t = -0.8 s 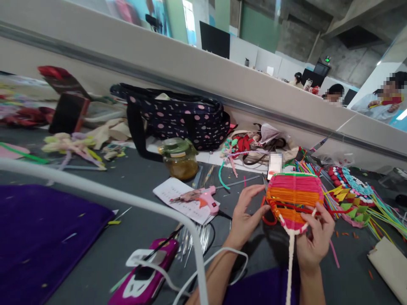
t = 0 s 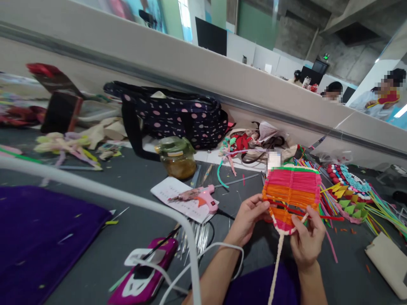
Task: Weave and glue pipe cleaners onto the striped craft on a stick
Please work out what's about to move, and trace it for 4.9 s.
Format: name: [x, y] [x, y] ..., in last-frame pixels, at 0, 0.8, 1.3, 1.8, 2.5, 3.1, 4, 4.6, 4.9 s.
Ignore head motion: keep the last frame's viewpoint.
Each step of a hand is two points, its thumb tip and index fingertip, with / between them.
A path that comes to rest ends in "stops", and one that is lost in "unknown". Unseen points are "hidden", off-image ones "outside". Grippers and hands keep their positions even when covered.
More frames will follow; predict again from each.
striped pipe cleaner craft on a stick: [290, 197] [292, 198] [291, 198] [275, 194] [280, 189] [276, 188] [280, 190] [261, 180] [261, 178]
red pipe cleaner: [321, 217] hidden hidden [265, 216] [266, 216] [298, 199] [285, 191] [291, 182] [300, 188]
left hand: [270, 202]/[271, 201] [274, 205]/[272, 200] [276, 205]/[275, 200] [268, 198]/[264, 195] [268, 200]/[265, 195] [262, 197]/[259, 194] [272, 201]/[267, 196] [268, 198]/[270, 193] [264, 197]/[266, 191]

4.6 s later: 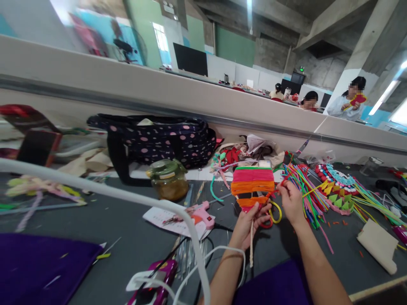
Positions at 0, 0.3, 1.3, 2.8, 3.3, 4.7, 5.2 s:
striped pipe cleaner craft on a stick: [253, 188] [253, 186] [266, 189] [254, 187] [259, 188] [248, 184] [257, 176]
red pipe cleaner: [280, 185] [289, 189] hidden [275, 200] [271, 202] [282, 190] hidden
left hand: [261, 203]/[263, 199] [258, 203]/[259, 197] [271, 212]/[272, 206] [265, 207]/[259, 193] [270, 209]/[269, 205] [258, 201]/[254, 191] [260, 196]/[258, 183]
right hand: [281, 186]/[277, 189] [292, 187]/[291, 190] unknown

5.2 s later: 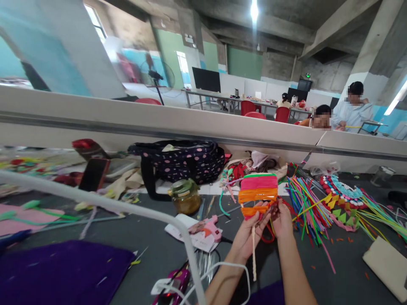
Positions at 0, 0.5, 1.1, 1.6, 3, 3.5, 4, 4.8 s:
striped pipe cleaner craft on a stick: [258, 194] [261, 194] [260, 195] [258, 196] [266, 199] [259, 196] [257, 197] [245, 195]
red pipe cleaner: hidden hidden [280, 206] [288, 205] hidden [282, 207] [268, 224] [298, 212]
left hand: [261, 213]/[260, 200] [260, 217]/[262, 204] [262, 219]/[260, 204] [260, 222]/[260, 206] [270, 226]/[268, 210] [266, 220]/[264, 208] [265, 221]/[263, 210] [252, 215]/[250, 203]

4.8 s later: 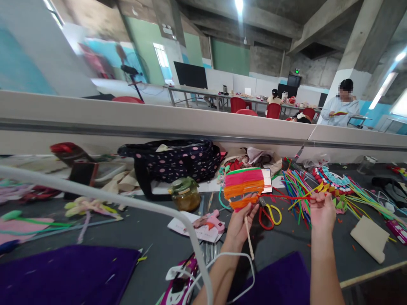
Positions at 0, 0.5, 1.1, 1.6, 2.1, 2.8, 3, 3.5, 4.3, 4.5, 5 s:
striped pipe cleaner craft on a stick: [244, 187] [256, 187] [262, 192] [260, 190] [262, 190] [259, 192] [259, 193] [247, 194] [260, 200] [263, 204] [268, 208]
red pipe cleaner: [294, 198] [299, 217] [285, 201] [281, 202] [285, 205] [286, 203] [287, 202] [288, 200] [288, 252] [287, 247] [287, 247]
left hand: [252, 205]/[249, 195] [264, 209]/[262, 198] [262, 215]/[261, 200] [263, 212]/[261, 198] [267, 213]/[263, 198] [268, 212]/[264, 203] [268, 212]/[264, 203] [259, 210]/[254, 203] [271, 218]/[266, 207] [276, 224]/[271, 213] [262, 214]/[260, 211]
right hand: [329, 192]/[326, 199] [309, 196]/[297, 192] [293, 193]/[291, 197] [284, 202]/[282, 202] [283, 200]/[281, 203] [265, 201]/[264, 204] [266, 202]/[265, 207] [311, 196]/[308, 198] [283, 206]/[283, 212] [282, 205]/[287, 213] [284, 208]/[285, 213]

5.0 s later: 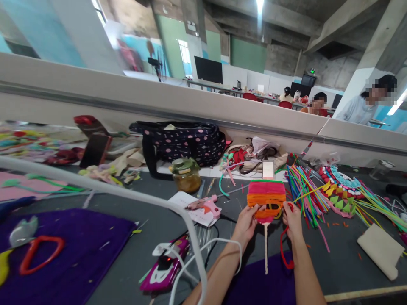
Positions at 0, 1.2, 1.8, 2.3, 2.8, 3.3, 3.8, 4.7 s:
striped pipe cleaner craft on a stick: [266, 200] [265, 206] [264, 207] [264, 207] [265, 207] [266, 208] [268, 210] [261, 201]
red pipe cleaner: [282, 244] [280, 246] [276, 249] [280, 247] [278, 248] [276, 250] [277, 255] [273, 212]
left hand: [260, 205]/[259, 202] [256, 208]/[258, 207] [254, 206]/[256, 206] [254, 206]/[256, 206] [255, 207]/[253, 203] [259, 211]/[252, 201] [259, 217]/[254, 202] [276, 222]/[274, 227]
right hand: [284, 202]/[285, 208] [281, 205]/[282, 212] [280, 206]/[281, 214] [282, 206]/[281, 215] [282, 205]/[282, 216] [282, 207]/[281, 217] [284, 209]/[284, 217] [284, 192]/[272, 199]

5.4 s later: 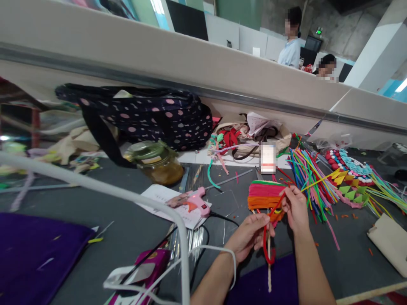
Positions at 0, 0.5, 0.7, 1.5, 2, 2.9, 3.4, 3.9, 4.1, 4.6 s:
red pipe cleaner: [268, 227] [255, 228] [264, 224] [288, 203] [291, 200] [296, 206] stops
left hand: [272, 218]/[269, 230] [266, 212]/[260, 224] [270, 217]/[264, 229] [274, 222]/[274, 233] [274, 224]/[276, 232] [274, 230]/[276, 228] [270, 230]/[275, 233] [276, 230]/[272, 230] [272, 230]/[273, 229] [265, 229]/[267, 232]
right hand: [285, 189]/[286, 194] [277, 202]/[277, 196] [271, 202]/[270, 206] [306, 186]/[305, 193] [310, 186]/[310, 190] [321, 190]/[322, 193] [326, 193]/[328, 198] [322, 191]/[323, 191] [322, 190]/[323, 193] [324, 188]/[324, 192]

